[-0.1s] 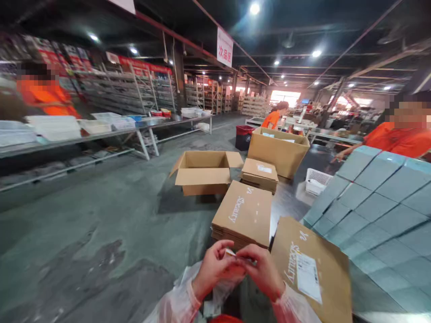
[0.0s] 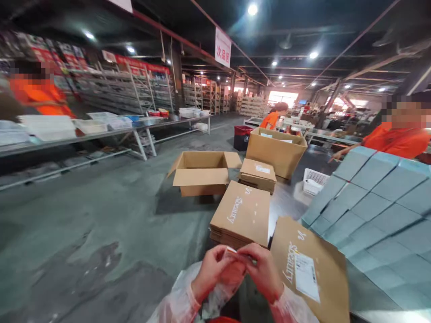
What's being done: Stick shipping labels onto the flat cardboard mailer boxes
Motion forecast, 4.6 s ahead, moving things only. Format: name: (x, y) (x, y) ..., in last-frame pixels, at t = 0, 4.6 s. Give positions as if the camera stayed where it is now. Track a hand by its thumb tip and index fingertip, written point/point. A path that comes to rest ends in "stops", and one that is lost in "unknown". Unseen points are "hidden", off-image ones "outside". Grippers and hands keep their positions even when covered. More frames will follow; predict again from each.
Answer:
strip of shipping labels: (230, 267) (253, 244)
left hand: (237, 257)/(235, 254) (251, 248)/(252, 239)
right hand: (237, 256)/(235, 255) (280, 260)/(280, 250)

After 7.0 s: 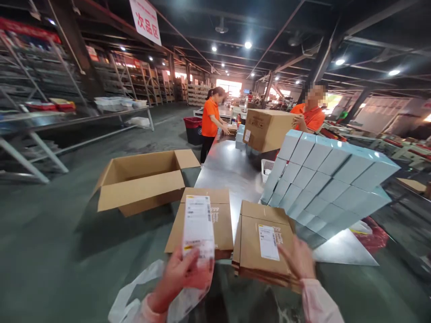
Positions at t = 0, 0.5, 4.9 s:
strip of shipping labels: (199, 235) (221, 257) (228, 241)
left hand: (198, 248)/(199, 232) (224, 269)/(229, 258) (221, 247)/(221, 239)
right hand: (274, 245)/(280, 236) (225, 257)/(222, 248) unknown

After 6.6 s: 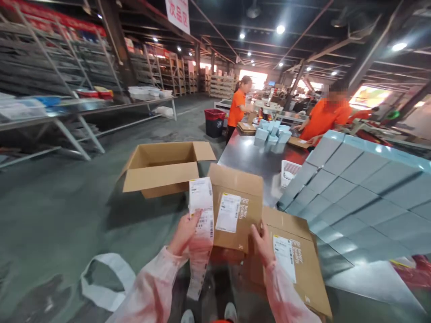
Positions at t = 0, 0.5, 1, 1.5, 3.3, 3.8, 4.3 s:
strip of shipping labels: (201, 224) (223, 253) (223, 256) (217, 259) (194, 230) (215, 238) (209, 262)
flat cardboard mailer box: (234, 211) (286, 258) (295, 240) (295, 240) (295, 240) hidden hidden
flat cardboard mailer box: hidden (212, 220) (212, 220) (212, 220) (219, 220) (289, 238) (289, 240)
left hand: (205, 209)/(206, 213) (225, 247)/(227, 252) (222, 276)/(228, 279) (216, 253)/(214, 259) (200, 214)/(197, 213) (215, 244)/(219, 240) (209, 248)/(208, 252)
right hand: (253, 225)/(255, 217) (251, 294)/(243, 267) (239, 293)/(237, 260) (218, 251)/(216, 250) (238, 229)/(242, 225) (286, 244)/(293, 234) (209, 246)/(210, 245)

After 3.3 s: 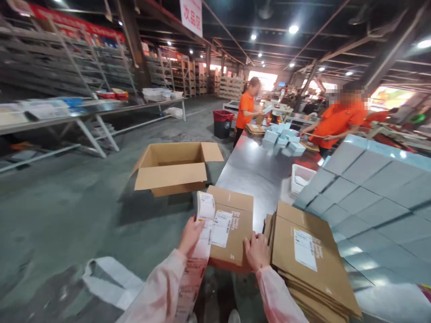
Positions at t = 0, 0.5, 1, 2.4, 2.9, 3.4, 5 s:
strip of shipping labels: (202, 235) (226, 248) (219, 273) (201, 237) (238, 267) (212, 279) hidden
flat cardboard mailer box: (228, 226) (305, 253) (305, 255) (305, 255) hidden hidden hidden
flat cardboard mailer box: hidden (220, 227) (220, 227) (235, 219) (308, 258) (308, 258) hidden
flat cardboard mailer box: hidden hidden hidden hidden (217, 226) (217, 226) (278, 227)
left hand: (209, 218)/(206, 217) (227, 256)/(229, 250) (219, 258)/(217, 261) (205, 216)/(208, 218) (231, 272)/(233, 252) (213, 251)/(203, 269) unknown
right hand: (247, 237)/(251, 232) (302, 259)/(308, 247) (220, 256)/(219, 254) (254, 239)/(260, 231) (252, 269)/(244, 251) (213, 254)/(216, 255) (311, 250)/(314, 242)

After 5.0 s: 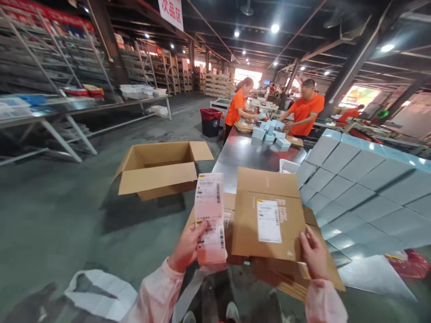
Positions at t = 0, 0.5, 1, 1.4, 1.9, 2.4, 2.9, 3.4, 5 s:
strip of shipping labels: hidden (209, 275) (201, 269) (200, 273) (186, 240) (194, 225) (219, 265) (200, 269) (198, 227)
flat cardboard mailer box: (268, 218) (289, 235) (289, 235) (289, 235) (289, 235) (289, 235) hidden hidden hidden
flat cardboard mailer box: (226, 226) (226, 226) (226, 226) (226, 226) (218, 220) (229, 212) (293, 240) stops
flat cardboard mailer box: hidden hidden hidden hidden hidden hidden (210, 223) (210, 223) (233, 211)
right hand: (297, 234)/(299, 227) (207, 269)/(205, 262) (205, 236)/(206, 237) (211, 212)/(222, 201) (225, 242)/(228, 232) (259, 231)/(265, 220) (226, 264)/(222, 246) (205, 248)/(207, 249) (263, 232)/(270, 221)

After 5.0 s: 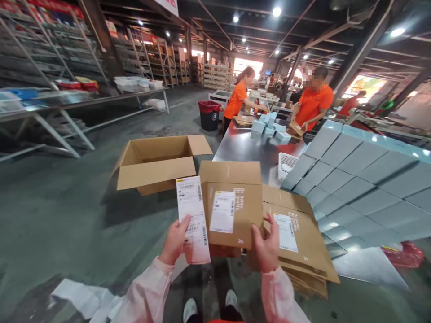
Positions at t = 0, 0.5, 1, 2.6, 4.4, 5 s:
strip of shipping labels: (193, 221) (221, 265) (199, 260) (187, 218) (173, 307) (177, 251)
flat cardboard mailer box: (230, 205) (287, 227) (287, 227) (287, 227) hidden hidden
flat cardboard mailer box: hidden (206, 215) (206, 215) (222, 203) (284, 224) (284, 224)
left hand: (195, 215)/(197, 216) (218, 257)/(222, 244) (201, 237)/(196, 250) (185, 217)/(188, 213) (169, 271)/(171, 291) (179, 231)/(175, 230)
right hand: (260, 225)/(267, 215) (227, 253)/(222, 241) (203, 235)/(204, 236) (250, 223)/(255, 209) (192, 257)/(191, 237) (230, 237)/(237, 226)

